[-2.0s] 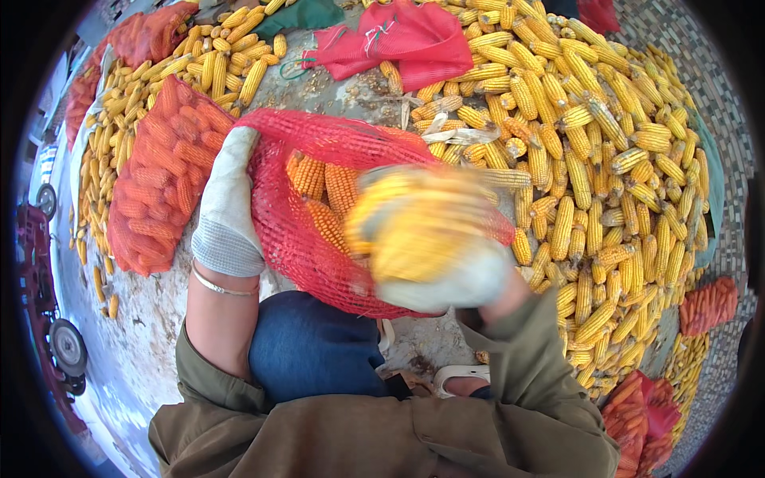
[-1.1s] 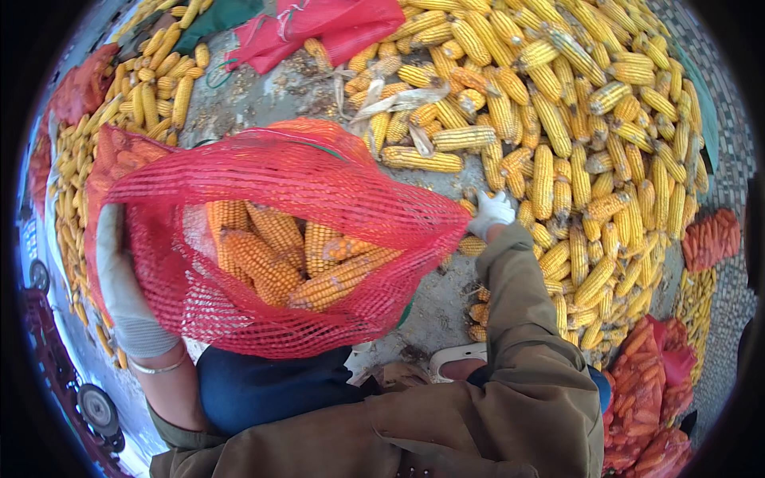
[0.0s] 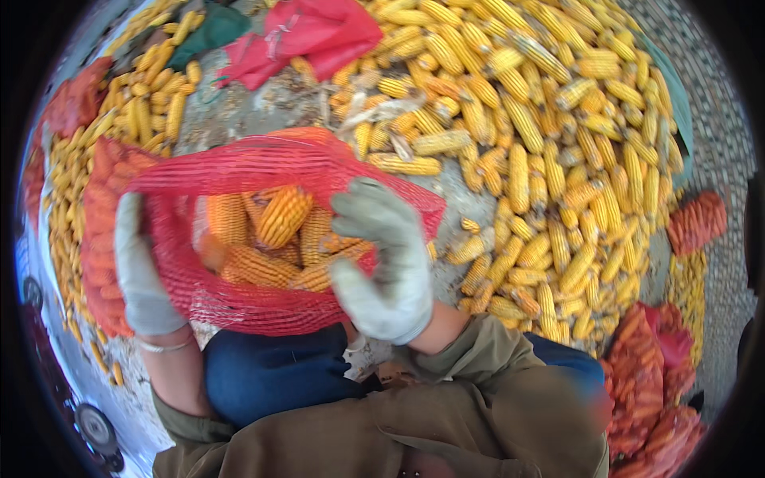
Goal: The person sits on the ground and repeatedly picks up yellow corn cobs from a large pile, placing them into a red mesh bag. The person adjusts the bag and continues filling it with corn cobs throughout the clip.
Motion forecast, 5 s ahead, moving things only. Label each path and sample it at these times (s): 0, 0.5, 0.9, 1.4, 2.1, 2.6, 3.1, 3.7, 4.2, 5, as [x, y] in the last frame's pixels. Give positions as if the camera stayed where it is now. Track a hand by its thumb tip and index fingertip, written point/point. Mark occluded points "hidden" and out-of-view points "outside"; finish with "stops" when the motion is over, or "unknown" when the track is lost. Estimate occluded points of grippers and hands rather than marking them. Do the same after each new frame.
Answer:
red mesh bag: [281, 229] [286, 239] [284, 239] [289, 236] [294, 231] [298, 230] [294, 227] [265, 233] [266, 243] [309, 236]
yellow corn cob: [471, 247] [463, 239] [470, 250] [275, 219] [275, 219] [275, 219] [275, 219] hidden hidden hidden
pair of yellow corn cobs: [421, 153] [421, 153] [421, 153] [421, 153] [410, 161] [409, 172] [418, 172] [360, 226] [246, 215] [291, 245]
left hand: [133, 196]/[160, 171] [131, 194]/[155, 171] [146, 176]/[173, 158] [133, 190]/[160, 165] [125, 195]/[153, 170] [139, 187]/[163, 162] [140, 188]/[170, 161] [153, 169]/[175, 153] [134, 198]/[135, 182] [155, 198]/[184, 168]
right hand: [345, 251]/[363, 197] [462, 244]/[469, 224] [506, 246]/[492, 181] [462, 251]/[469, 232] [413, 203]/[418, 187] [394, 215]/[404, 193] [424, 207]/[431, 188] [432, 309]/[368, 257] [303, 244]/[316, 177] [529, 132]/[503, 103]

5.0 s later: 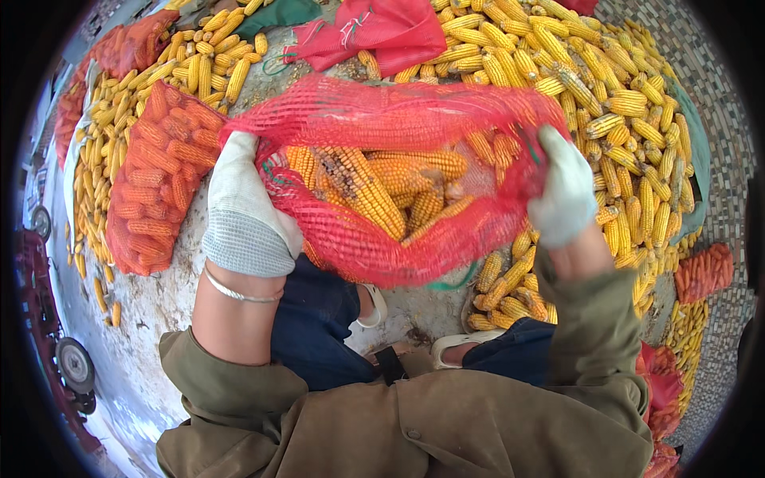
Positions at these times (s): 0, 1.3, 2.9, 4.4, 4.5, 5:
red mesh bag: [388, 182] [533, 201] [560, 229] [563, 202] [562, 206] [528, 230]
left hand: [253, 126]/[285, 109] [455, 96]/[471, 88] [502, 166]/[521, 158] [437, 116]/[448, 109] [436, 118]/[450, 111] [472, 167]/[496, 172]
right hand: [556, 138]/[540, 116] [631, 169]/[626, 153] [542, 296]/[554, 280] [662, 224]/[657, 212] [660, 234]/[653, 221] [560, 181]/[557, 151]

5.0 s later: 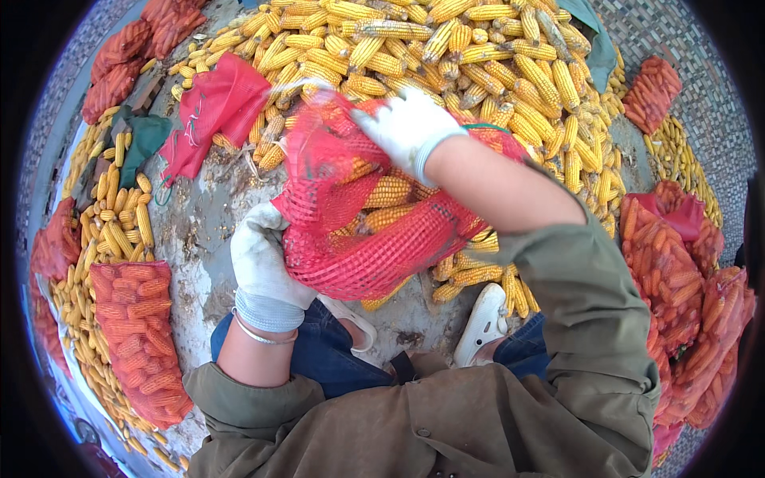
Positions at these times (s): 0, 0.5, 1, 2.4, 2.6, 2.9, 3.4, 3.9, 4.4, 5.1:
red mesh bag: [377, 209] [419, 167] [399, 158] [380, 147] [390, 154] [375, 175] [389, 162] [393, 164] [419, 149] [395, 145]
yellow corn cob: hidden [541, 191] [524, 199] [407, 143] stops
pair of yellow corn cobs: hidden hidden hidden hidden hidden hidden [491, 186] [540, 145] [518, 171] [358, 161]
left hand: [266, 208]/[279, 199] [335, 160]/[357, 150] [299, 187]/[274, 149] [237, 116]/[265, 85] [236, 121]/[265, 93] [225, 151]/[216, 131] [313, 187]/[243, 122] [306, 180]/[238, 129] [288, 125]/[324, 101] [262, 109]/[309, 81]
right hand: [394, 133]/[368, 111] [448, 11]/outside [504, 249]/[515, 233] [469, 136]/[458, 126] [518, 139]/[520, 109] [501, 193]/[510, 174] [489, 208]/[504, 203] [521, 154]/[533, 159] [503, 193]/[504, 195] [378, 179]/[382, 147]

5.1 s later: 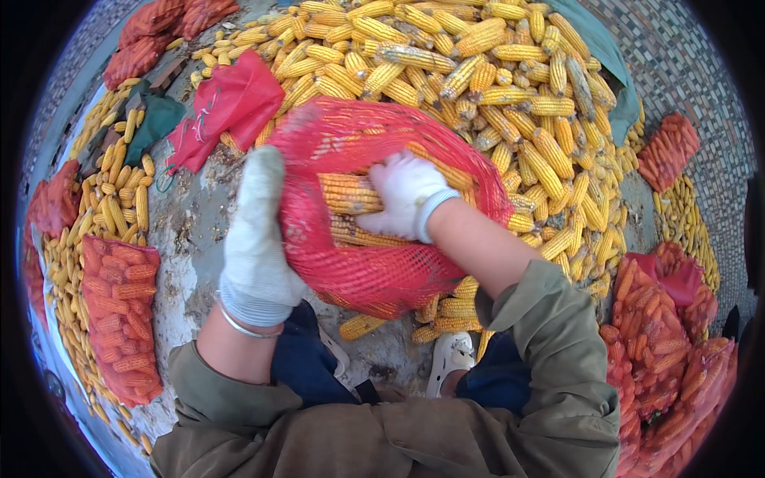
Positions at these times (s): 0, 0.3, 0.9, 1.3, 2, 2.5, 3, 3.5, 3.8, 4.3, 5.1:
red mesh bag: [382, 209] [372, 211] [366, 205] [403, 197] [370, 212] [361, 215] [375, 207] [382, 199] [367, 211] [367, 211] [349, 219]
pair of yellow corn cobs: [351, 201] [368, 209] [368, 209] [368, 209] [368, 209] [368, 209] [368, 209] [368, 209] hidden hidden hidden
mottled yellow corn cob: hidden [519, 215] [491, 205] [503, 195] [402, 180] [440, 227] stops
pair of yellow corn cobs: hidden hidden hidden hidden hidden hidden [525, 159] [529, 178] [380, 225] [376, 211] [378, 228]
left hand: [245, 152]/[300, 123] [207, 182]/[236, 138] [215, 172]/[229, 144] [268, 154]/[319, 131] [224, 157]/[274, 123] [207, 191]/[207, 159] [216, 169]/[248, 138] [255, 151]/[313, 131] [253, 151]/[325, 131] [223, 155]/[266, 123] [192, 169]/[192, 147]
right hand: [369, 224]/[379, 188] [514, 165]/[514, 149] [493, 231]/[506, 209] [466, 244]/[474, 227] [442, 216]/[431, 170] [554, 192]/[564, 190] [516, 191]/[549, 150] [524, 192]/[530, 166] [432, 262]/[377, 187] [470, 226]/[460, 194] [517, 189]/[552, 192]

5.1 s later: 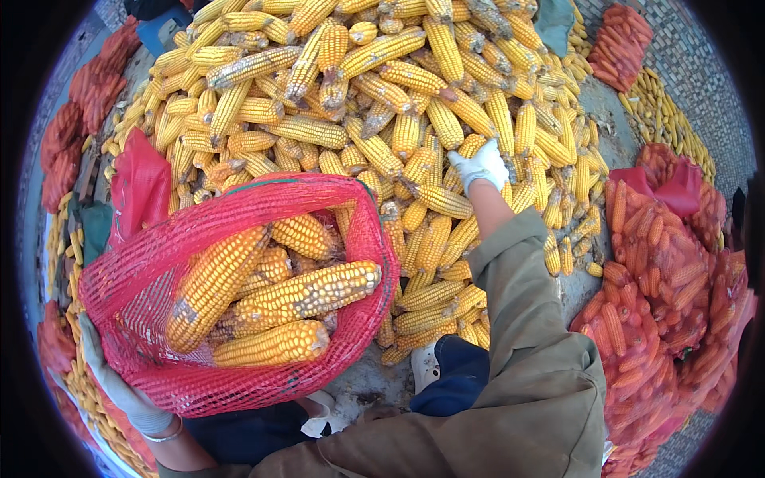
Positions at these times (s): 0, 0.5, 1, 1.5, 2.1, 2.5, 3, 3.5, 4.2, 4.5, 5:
red mesh bag: [241, 293] [205, 326] [181, 361] [202, 393] [195, 456] [234, 466] [288, 330] [305, 311] [180, 407] [162, 373] [230, 305]
large yellow corn cob: [471, 149] [472, 137] [262, 258] [262, 258] hidden hidden hidden hidden hidden hidden hidden
handful of yellow corn cobs: hidden hidden hidden hidden hidden hidden hidden hidden [270, 298] [293, 231] [247, 219]
left hand: [89, 337]/[86, 308] [91, 339]/[100, 295] [88, 355]/[89, 322] [91, 405]/[87, 378] [117, 435]/[117, 398] [128, 458]/[129, 416] [118, 385]/[126, 344] [122, 357]/[129, 308] [87, 403]/[83, 359] [89, 426]/[77, 386] [161, 427]/[93, 396]
right hand: [449, 156]/[496, 142] [502, 92]/[459, 78] [272, 276]/[335, 166] [489, 85]/[440, 60] [464, 349]/[366, 257] [625, 270]/[573, 202] [436, 238]/[464, 233] [426, 230]/[444, 219] outside/[240, 459] [278, 301]/[233, 238] [493, 258]/[511, 269]

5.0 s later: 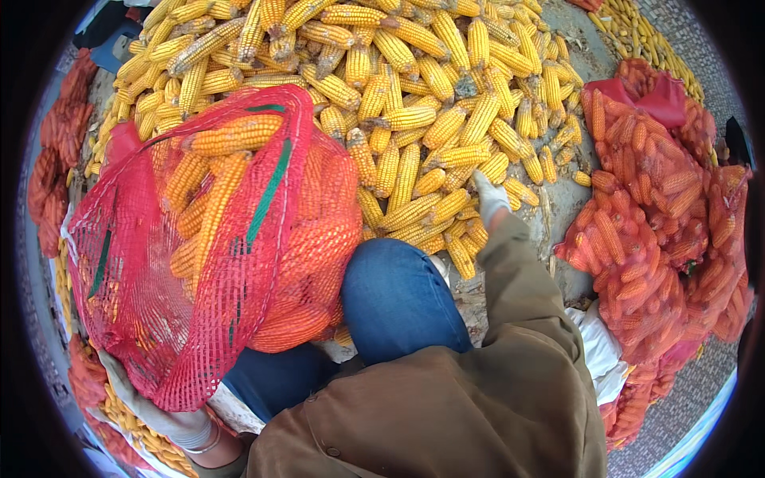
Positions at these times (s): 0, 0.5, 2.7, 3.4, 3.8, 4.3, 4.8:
red mesh bag: [215, 239] [227, 224] [194, 317] [266, 222] [247, 218] [260, 206] [198, 226]
long yellow corn cob: hidden hidden hidden hidden hidden [419, 47] [501, 38]
left hand: [167, 370]/[106, 358] [186, 348]/[117, 328] [150, 332]/[159, 309] [151, 321]/[166, 294] [131, 320]/[144, 279] [142, 313]/[165, 273] [107, 305]/[123, 253]
right hand: [474, 172]/[496, 183] [437, 200]/[469, 180] [518, 93]/[491, 90] [422, 136]/[430, 134] [393, 71]/[431, 25] [388, 75]/[436, 40] [523, 82]/[491, 45]

